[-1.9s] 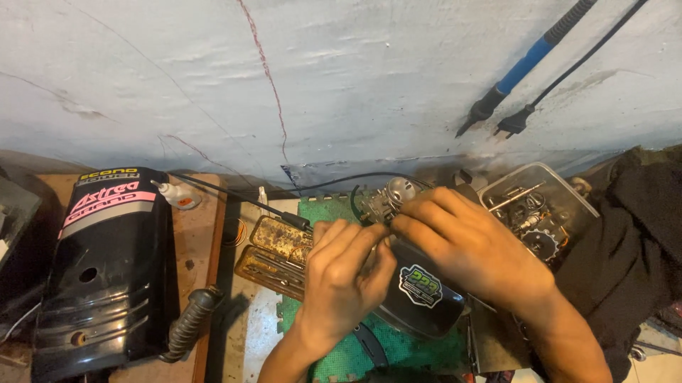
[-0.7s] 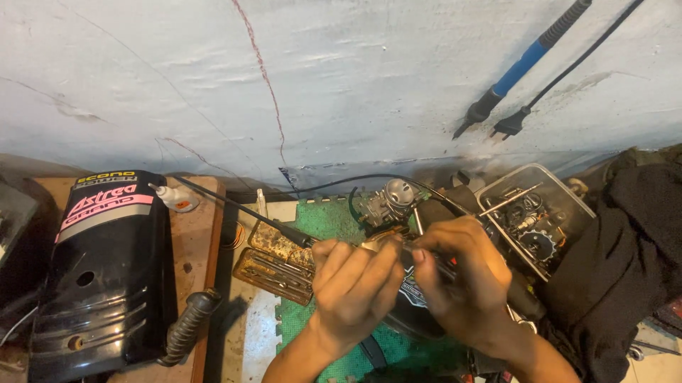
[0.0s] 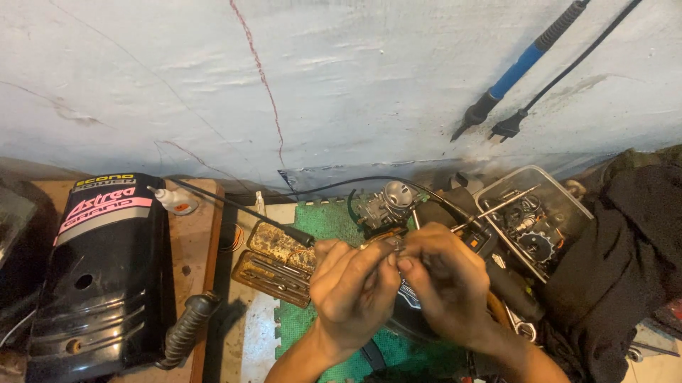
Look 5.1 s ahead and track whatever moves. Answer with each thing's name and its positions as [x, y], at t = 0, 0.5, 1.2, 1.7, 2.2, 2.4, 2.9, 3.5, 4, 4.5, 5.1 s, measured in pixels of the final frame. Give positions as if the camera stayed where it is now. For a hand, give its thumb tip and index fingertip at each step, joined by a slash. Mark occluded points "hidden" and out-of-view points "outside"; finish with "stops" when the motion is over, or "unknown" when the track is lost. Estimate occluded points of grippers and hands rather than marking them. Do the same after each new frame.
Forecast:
black throttle cable: [296, 234] [298, 228] [302, 222] [291, 227] [300, 231] [312, 229] [305, 227] [301, 222] [287, 229] [306, 225] [281, 231]
left hand: [390, 250]/[388, 241] [393, 267]/[395, 256] [383, 252]/[382, 239] [382, 252]/[381, 237] [383, 252]/[381, 244] [386, 259]/[384, 249] [393, 265]/[388, 252] [380, 263]/[382, 253] [374, 250]/[367, 238] [375, 264]/[375, 251] [373, 252]/[368, 236]
right hand: [405, 257]/[410, 246] [407, 245]/[405, 224] [400, 234]/[402, 224] [410, 247]/[397, 230] [394, 256]/[402, 249] [399, 264]/[402, 250] [404, 252]/[404, 237] [397, 246]/[394, 229] [404, 252]/[397, 238] [386, 245]/[392, 234] [396, 258]/[395, 240]

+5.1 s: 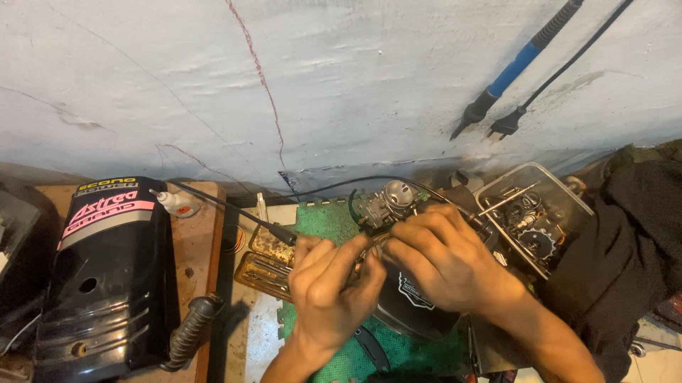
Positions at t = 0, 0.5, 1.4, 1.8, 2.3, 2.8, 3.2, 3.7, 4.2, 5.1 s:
black throttle cable: [280, 233] [293, 240] [283, 244] [292, 235] [300, 229] [292, 234] [292, 239] [311, 233] [295, 235] [311, 234]
left hand: [372, 252]/[366, 237] [372, 265]/[368, 255] [374, 259]/[373, 249] [378, 256]/[377, 246] [381, 264]/[379, 255] [383, 254]/[379, 243] [377, 246]/[370, 237] [386, 264]/[382, 254] [382, 256]/[376, 244] [393, 261]/[390, 254]
right hand: [394, 258]/[393, 240] [387, 267]/[392, 253] [392, 270]/[396, 259] [391, 266]/[395, 255] [394, 258]/[393, 242] [412, 260]/[392, 234] [391, 248]/[394, 239] [400, 247]/[400, 238] [407, 261]/[399, 243] [397, 255]/[410, 245]

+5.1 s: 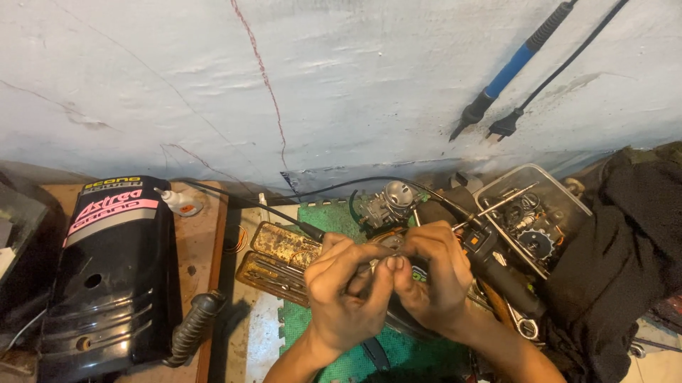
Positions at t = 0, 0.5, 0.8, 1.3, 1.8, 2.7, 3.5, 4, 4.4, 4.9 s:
black throttle cable: [311, 231] [310, 235] [316, 231] [310, 222] [311, 225] [292, 233] [285, 247] [297, 241] [301, 234] [293, 232]
left hand: [392, 257]/[388, 250] [391, 255]/[388, 238] [394, 257]/[388, 248] [373, 250]/[370, 238] [382, 262]/[379, 251] [388, 257]/[382, 245] [381, 261]/[383, 254] [384, 256]/[381, 246] [385, 268]/[388, 261] [386, 245]/[383, 233]
right hand: [396, 252]/[409, 242] [392, 256]/[412, 235] [395, 255]/[412, 236] [398, 247]/[381, 236] [398, 254]/[393, 250] [397, 264]/[397, 243] [399, 271]/[406, 264] [396, 262]/[403, 250] [398, 259]/[396, 247] [399, 246]/[398, 233]

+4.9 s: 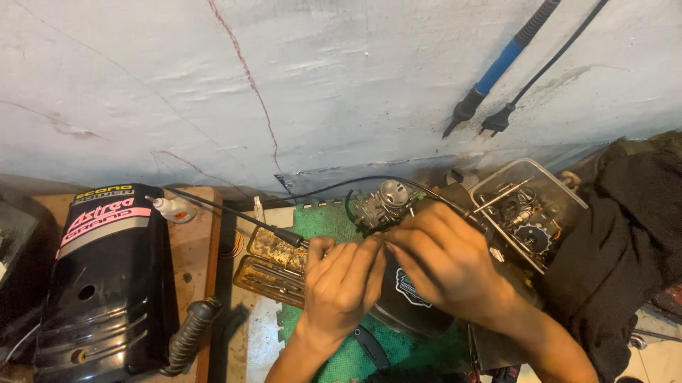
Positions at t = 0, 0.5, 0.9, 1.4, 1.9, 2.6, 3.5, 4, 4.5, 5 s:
black throttle cable: [287, 236] [290, 240] [293, 238] [293, 236] [297, 237] [309, 236] [301, 242] [309, 245] [307, 242] [293, 244]
left hand: [381, 246]/[377, 235] [379, 245]/[376, 239] [388, 263]/[380, 251] [388, 262]/[383, 257] [391, 281]/[390, 273] [382, 254]/[378, 241] [386, 275]/[383, 269] [385, 287]/[388, 282] [381, 269]/[371, 255] [375, 266]/[378, 259]
right hand: [394, 247]/[393, 234] [395, 248]/[400, 241] [396, 255]/[395, 245] [393, 260]/[395, 250] [399, 266]/[400, 257] [391, 257]/[401, 248] [395, 276]/[401, 262] [398, 281]/[403, 274] [387, 266]/[392, 247] [387, 274]/[383, 258]

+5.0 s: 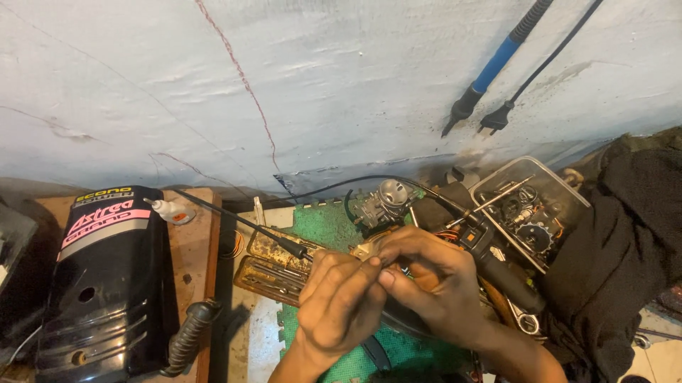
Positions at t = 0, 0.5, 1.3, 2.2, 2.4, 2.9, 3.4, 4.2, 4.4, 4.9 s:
black throttle cable: [291, 247] [304, 245] [300, 244] [303, 245] [299, 242] [307, 243] [302, 253] [297, 229] [301, 222] [289, 222]
left hand: [373, 268]/[375, 261] [377, 263]/[372, 255] [380, 268]/[380, 261] [381, 274]/[381, 263] [380, 268]/[377, 259] [381, 259]/[376, 252] [389, 282]/[386, 266] [378, 249]/[370, 240] [373, 240]/[367, 234] [373, 236]/[369, 222]
right hand: [385, 276]/[381, 260] [391, 269]/[392, 267] [388, 275]/[389, 272] [400, 266]/[399, 256] [390, 266]/[391, 241] [392, 261]/[394, 252] [405, 267]/[393, 251] [389, 250]/[387, 227] [388, 242]/[385, 227] [386, 234]/[385, 220]

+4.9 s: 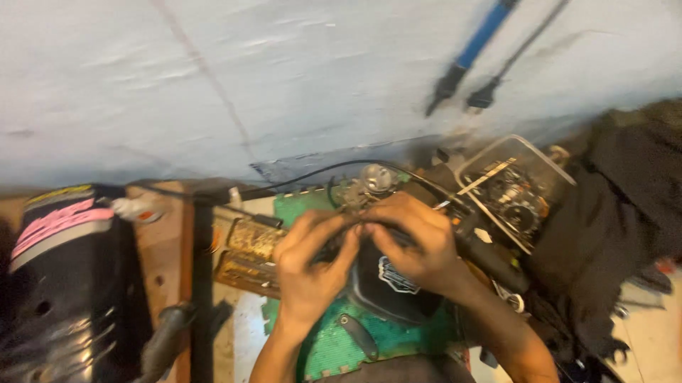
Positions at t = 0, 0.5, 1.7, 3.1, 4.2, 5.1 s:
black throttle cable: [266, 221] [284, 232] [288, 254] [287, 203] [283, 213] [288, 221]
left hand: [357, 231]/[352, 217] [359, 244]/[357, 234] [353, 287]/[349, 279] [375, 204]/[377, 190] [378, 241]/[375, 230] [371, 258]/[372, 246]
right hand: [371, 228]/[369, 214] [384, 251]/[380, 235] [357, 287]/[358, 277] [399, 207]/[402, 199] [382, 221]/[386, 212] [390, 228]/[395, 219]

